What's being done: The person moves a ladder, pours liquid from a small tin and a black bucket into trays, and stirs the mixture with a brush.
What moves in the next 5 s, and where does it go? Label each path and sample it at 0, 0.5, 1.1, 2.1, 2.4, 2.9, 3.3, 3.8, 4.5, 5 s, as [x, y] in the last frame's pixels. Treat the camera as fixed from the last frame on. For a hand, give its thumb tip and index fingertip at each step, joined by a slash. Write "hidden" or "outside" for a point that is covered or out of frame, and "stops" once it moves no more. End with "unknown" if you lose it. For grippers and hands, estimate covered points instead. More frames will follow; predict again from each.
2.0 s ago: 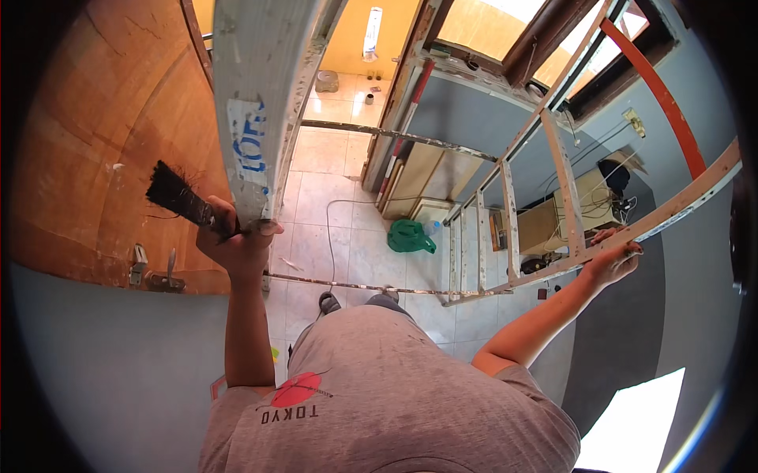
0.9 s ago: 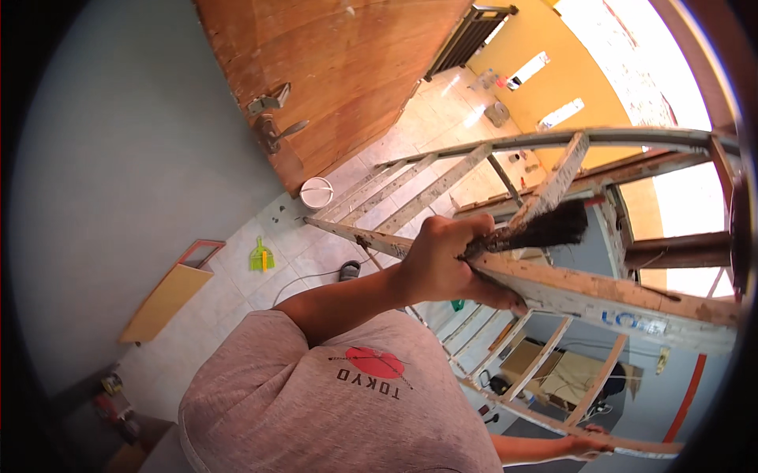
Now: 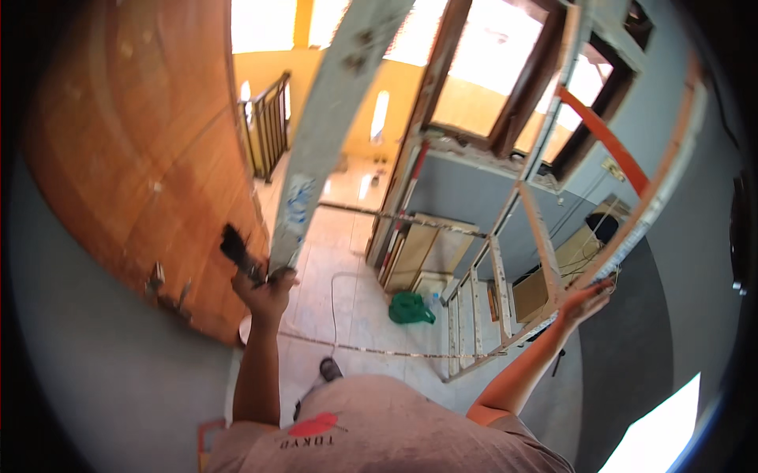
aluminium stepladder: [456, 225] [464, 170] [472, 169] [276, 321] stops
paintbrush with orange-tipped handle: [246, 263] [250, 244] [244, 319] [253, 446] [274, 434] [273, 432] [273, 432] [272, 431] [270, 429] [221, 312]
white lidded paint bucket: [245, 331] [245, 331] [245, 331] [245, 331] [245, 331] [251, 328] [239, 329] [236, 369] [232, 383] [232, 383]
left hand: [292, 266]/[267, 274] [290, 257]/[271, 265] [255, 327]/[261, 342] [263, 448]/[263, 462] [284, 435]/[280, 444] [282, 431]/[275, 439] [281, 432]/[275, 437] [288, 440]/[281, 438] [278, 430]/[273, 438] [233, 329]/[234, 327]
right hand: [604, 283]/[598, 277] [590, 272]/[573, 270] [437, 382]/[454, 373] [236, 347]/[250, 343] [240, 331]/[253, 337] [249, 321]/[246, 326] [236, 331]/[232, 338] [216, 369]/[223, 372] [251, 388]/[253, 390] [540, 375]/[531, 377]

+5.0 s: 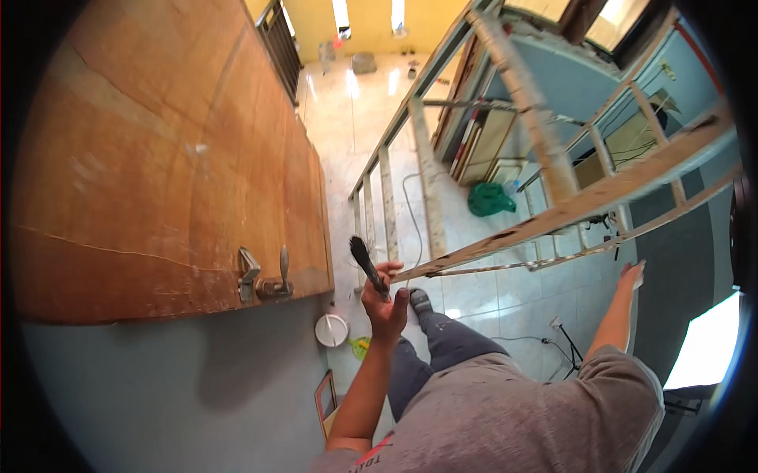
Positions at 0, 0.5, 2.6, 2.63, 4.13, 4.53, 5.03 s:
aluminium stepladder: [551, 183] [614, 113] [565, 109] [565, 108] [592, 114] [601, 113] [616, 130]
paintbrush with orange-tipped handle: [372, 272] [458, 195] [325, 254] [324, 253] [296, 255] [300, 250] [319, 249]
left hand: [408, 289]/[391, 283] [514, 231]/[481, 225] [421, 264]/[363, 234] [420, 264]/[364, 232] [374, 257]/[353, 243] [379, 258]/[358, 243] [388, 248]/[361, 226]
right hand: [643, 259]/[633, 260] [673, 220]/[670, 215] [662, 226]/[666, 220] [662, 225]/[666, 220] [661, 232]/[668, 226] [660, 238]/[667, 232] [659, 217]/[664, 213]

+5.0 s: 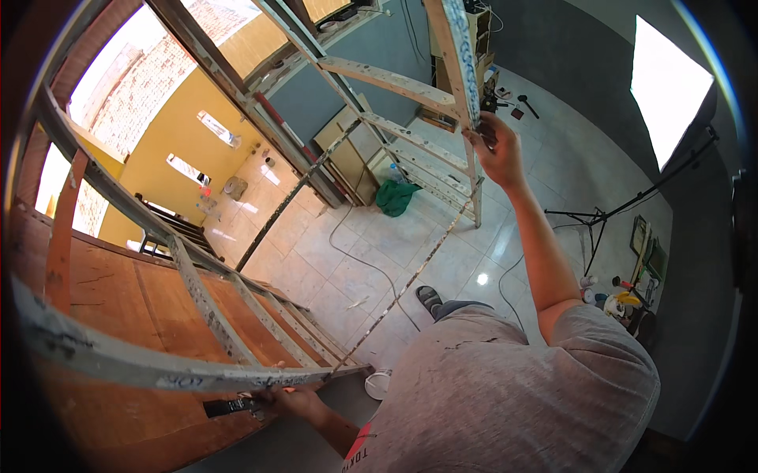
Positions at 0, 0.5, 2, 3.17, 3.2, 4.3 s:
aluminium stepladder: [290, 195] [280, 238] [271, 177] [311, 117] stops
paintbrush with orange-tipped handle: [240, 404] [242, 397] [230, 368] [540, 185] [542, 180] [527, 83]
left hand: [264, 382]/[256, 374] [267, 368]/[266, 373] [263, 340]/[256, 361] [551, 206]/[550, 220] [553, 202]/[552, 215] [457, 82]/[455, 94]
right hand: [466, 132]/[469, 119] [456, 115]/[463, 104] [463, 117]/[472, 93] [550, 208]/[546, 191] [550, 205]/[546, 188] [524, 81]/[524, 83]

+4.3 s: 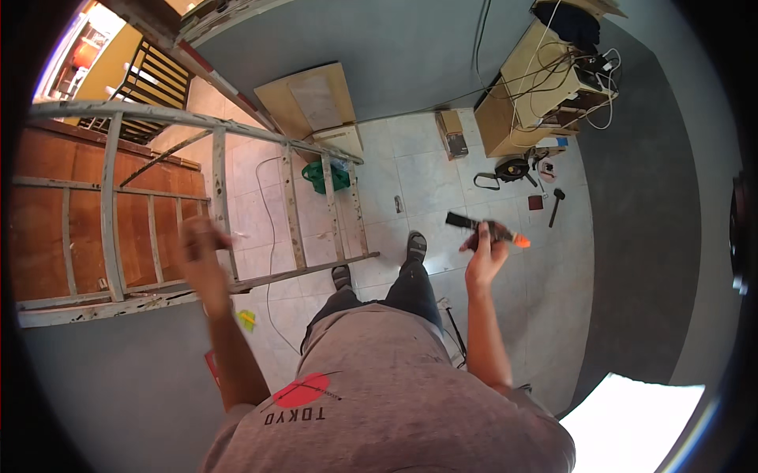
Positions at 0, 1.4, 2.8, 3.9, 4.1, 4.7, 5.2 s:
paintbrush with orange-tipped handle: [486, 229] [314, 206] [341, 185] [185, 210] [179, 359] [165, 446] outside
right hand: [484, 224]/[483, 224] [311, 208]/[311, 204] [333, 188]/[339, 183] [189, 218]/[176, 180] [172, 371]/[159, 336] [159, 445]/[160, 442] outside

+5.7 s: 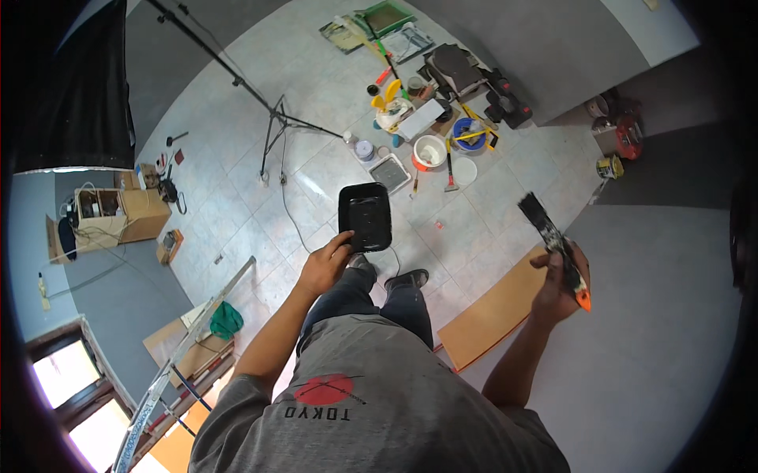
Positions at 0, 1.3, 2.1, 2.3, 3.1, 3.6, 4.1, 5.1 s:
paintbrush with orange-tipped handle: [557, 248] [352, 157] [348, 175] [350, 176] [355, 181] stops
black plastic tray: [365, 216] [345, 171] stops
left hand: [349, 258]/[347, 250] [345, 187]/[343, 185] [339, 188]/[335, 183] [341, 189]/[338, 184] [340, 187]/[337, 185] [340, 187]/[337, 184] [339, 188]/[335, 185] [337, 179]/[332, 176]
right hand: [554, 256]/[564, 241] [359, 156]/[357, 155] [359, 186]/[352, 179] [360, 186]/[354, 179] [370, 157]/[367, 136] [366, 161]/[369, 143] [361, 171]/[368, 147] [376, 207]/[381, 202]

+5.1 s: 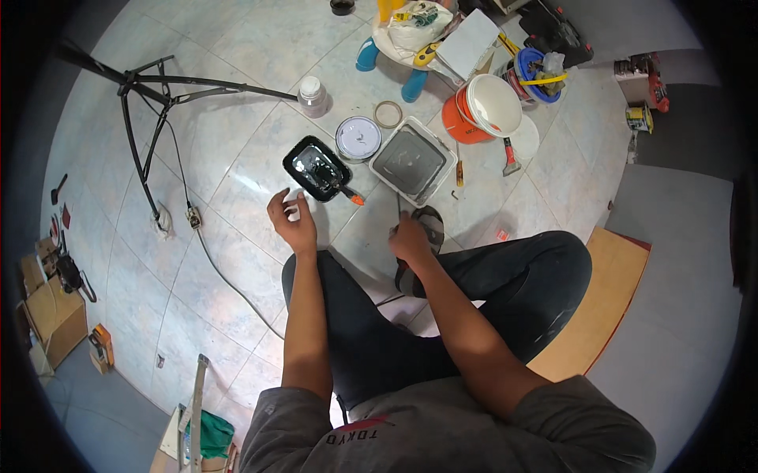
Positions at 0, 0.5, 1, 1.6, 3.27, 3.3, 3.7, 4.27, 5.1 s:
red-handled screwdriver: [400, 222] [385, 186] [385, 182] [381, 189] [478, 208] stops
yellow-handled screwdriver: [459, 169] [459, 169] [459, 169] [459, 169] [456, 165] [457, 164] [465, 183] [396, 166] [392, 162]
left hand: [302, 194]/[288, 189] [356, 128]/[348, 112] [359, 133]/[348, 113] [354, 128]/[347, 114] [366, 156]/[363, 118] [366, 156]/[365, 118] [359, 158]/[365, 120] [345, 155]/[340, 106] [344, 156]/[341, 108]
right hand: [393, 232]/[401, 217] [380, 185]/[382, 184] [382, 181]/[384, 182] [376, 197]/[374, 185] [454, 175]/[468, 172] [455, 175]/[467, 172] [461, 186]/[465, 190] [399, 176]/[402, 168] [394, 175]/[395, 163]

